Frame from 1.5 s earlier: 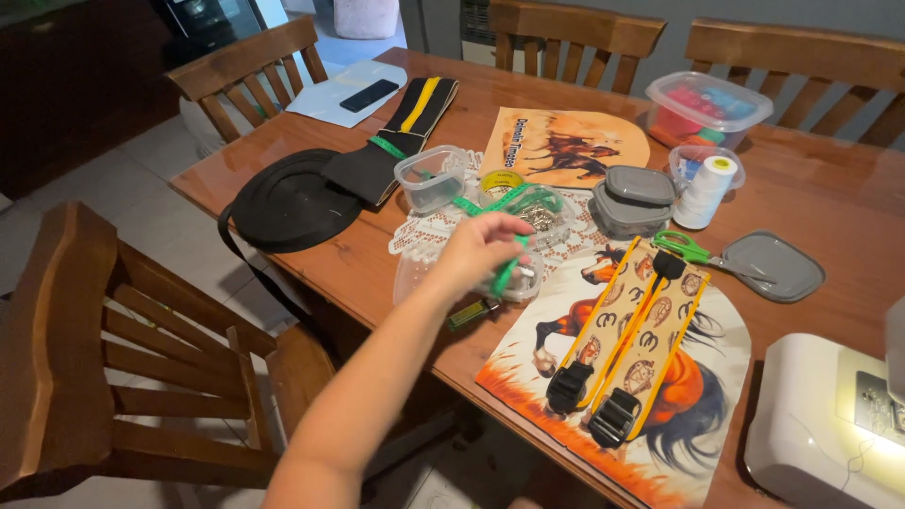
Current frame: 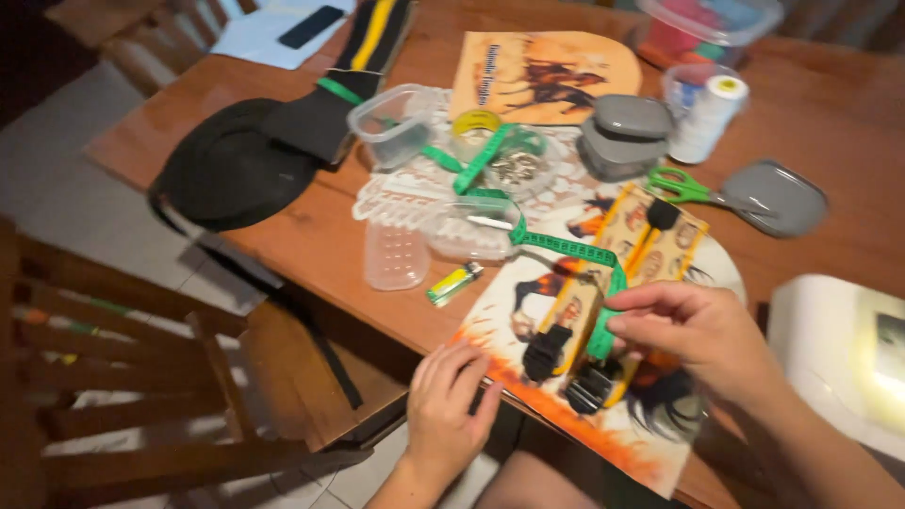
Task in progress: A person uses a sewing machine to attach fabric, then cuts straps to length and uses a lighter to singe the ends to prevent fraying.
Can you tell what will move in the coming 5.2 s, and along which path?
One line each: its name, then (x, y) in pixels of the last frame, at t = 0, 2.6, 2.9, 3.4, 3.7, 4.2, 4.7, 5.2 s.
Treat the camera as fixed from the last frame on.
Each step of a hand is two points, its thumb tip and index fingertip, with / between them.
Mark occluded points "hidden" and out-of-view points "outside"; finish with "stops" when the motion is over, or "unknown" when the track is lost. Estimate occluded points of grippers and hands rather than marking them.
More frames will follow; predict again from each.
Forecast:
long black webbing strap: (254, 280) (140, 213) (17, 67) (5, 475) (231, 470) (323, 452) outside outside
left hand: (498, 380)/(488, 362) (122, 169)/(123, 202) outside outside/(93, 451) (90, 450)/(68, 423) (352, 424)/(294, 395) outside (542, 458)/(535, 448)

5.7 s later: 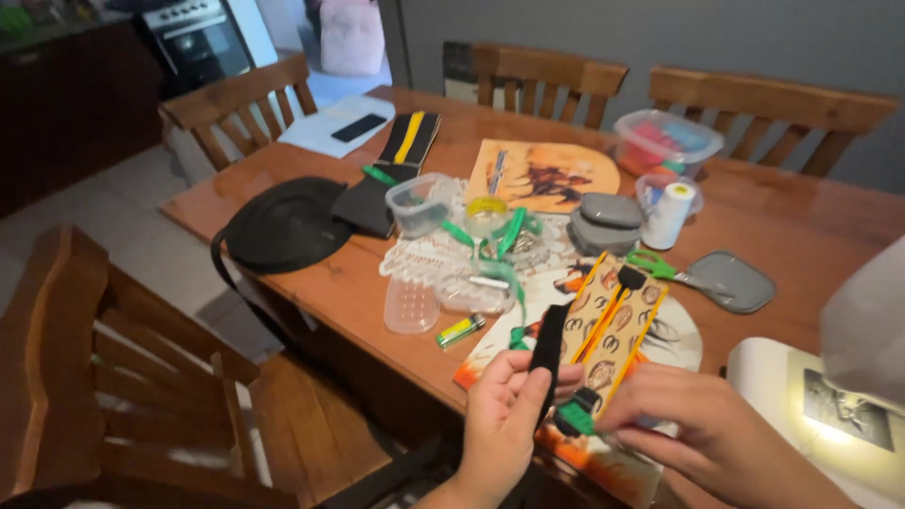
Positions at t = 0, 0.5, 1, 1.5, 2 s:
green measuring tape: (520, 311) (541, 333) (532, 303) (552, 313) (586, 291)
long black webbing strap: (546, 361) (589, 351) (575, 356) (554, 310) (588, 276)
left hand: (544, 371)/(549, 366) (575, 395)/(575, 380) (590, 371)/(584, 341) (548, 360)/(568, 356) (535, 324)/(566, 297)
right hand: (612, 438)/(607, 440) (597, 360)/(597, 351) (581, 352)/(590, 302) (580, 282)/(589, 236) (666, 268)/(691, 204)

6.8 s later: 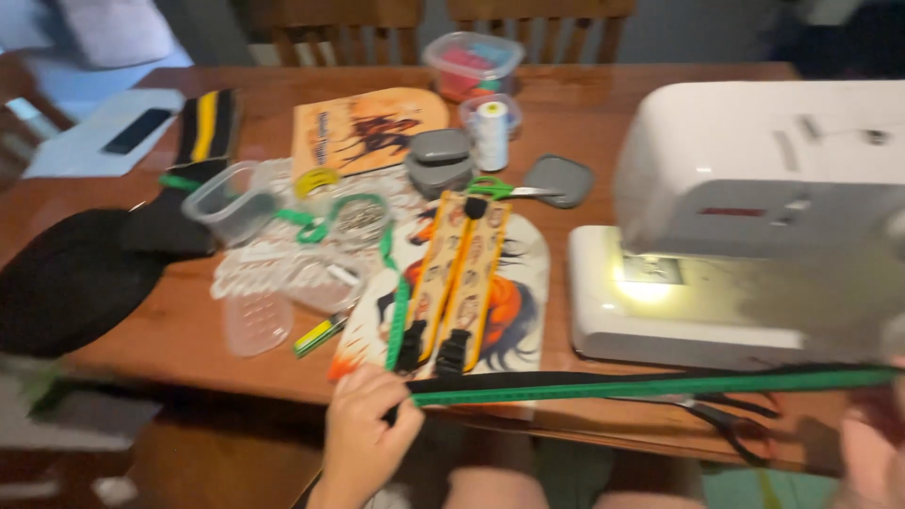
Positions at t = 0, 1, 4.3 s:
green measuring tape: (467, 396) (480, 398) (372, 373)
long black webbing strap: (594, 378) (601, 376) (354, 401)
left hand: (408, 400)/(403, 417) (400, 407)/(394, 419) (323, 403)/(312, 410)
right hand: (900, 379)/(894, 367) (869, 367)/(898, 355) unknown

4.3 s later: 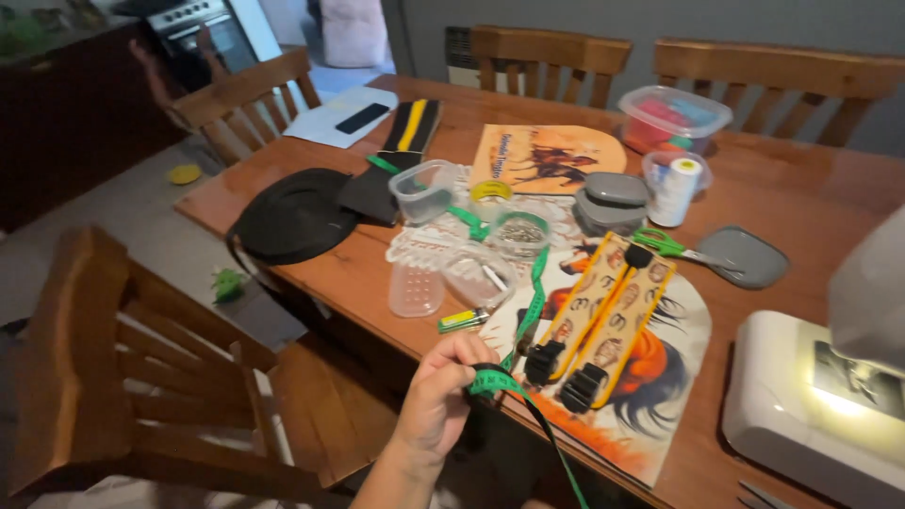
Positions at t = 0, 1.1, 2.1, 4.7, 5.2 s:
green measuring tape: (506, 370) (538, 138) (497, 217) stops
long black webbing strap: (502, 385) (544, 451) (544, 426) (576, 402) (620, 445)
left hand: (478, 375)/(465, 376) (418, 486)/(411, 474) (583, 436)/(564, 428) (577, 373)/(600, 405) (644, 455)/(651, 486)

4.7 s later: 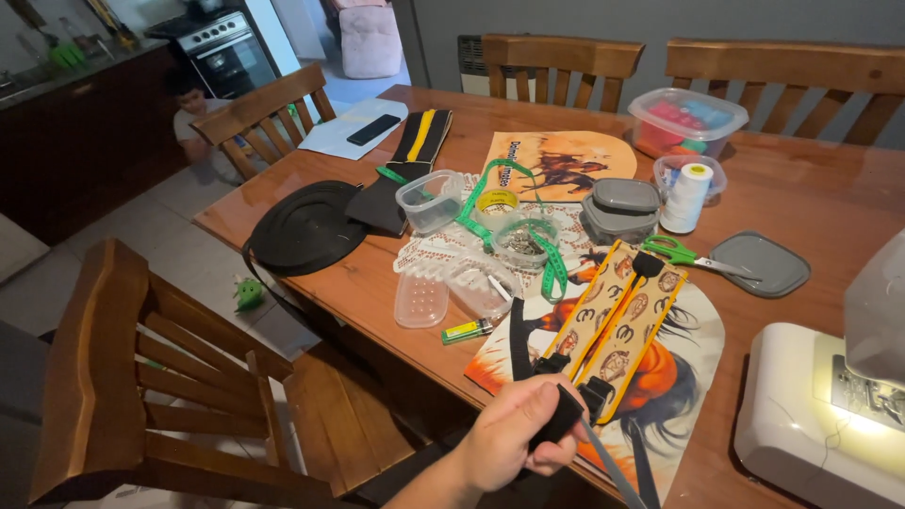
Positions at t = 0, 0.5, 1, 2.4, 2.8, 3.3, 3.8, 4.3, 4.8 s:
long black webbing strap: (554, 417) (598, 461) (632, 481) (521, 468) (508, 481) (470, 493) (418, 501) (398, 486) (375, 482)
short black webbing piece: hidden hidden (538, 388) (636, 505) (535, 500) outside outside outside outside
scissors with red and black handles: hidden hidden (718, 505) hidden (560, 451) (516, 500) outside outside hidden
left hand: (555, 387)/(580, 420) (620, 473)/(631, 505) (643, 497)/(667, 486) (517, 474)/(502, 491) (514, 480)/(518, 482) (457, 473)/(488, 473) (414, 488)/(439, 480) (404, 490)/(424, 490) (379, 500)/outside

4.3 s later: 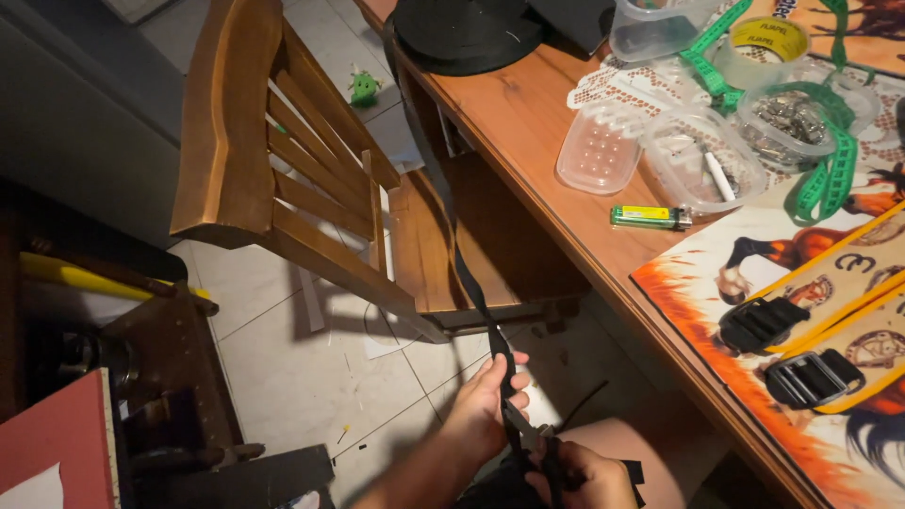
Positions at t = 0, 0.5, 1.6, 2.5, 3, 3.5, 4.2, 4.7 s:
long black webbing strap: (498, 346) (495, 346) (454, 295) (416, 168) (466, 104) stops
short black webbing piece: (518, 445) (487, 417) (494, 395) hidden hidden hidden (847, 426) (872, 452)
scissors with red and black handles: (540, 445) hidden (561, 425) (814, 424) outside outside stops
left hand: (504, 352)/(523, 360) (496, 368)/(514, 391) (494, 374)/(496, 414) (382, 126)/(404, 140) (708, 463)/(740, 495) unknown

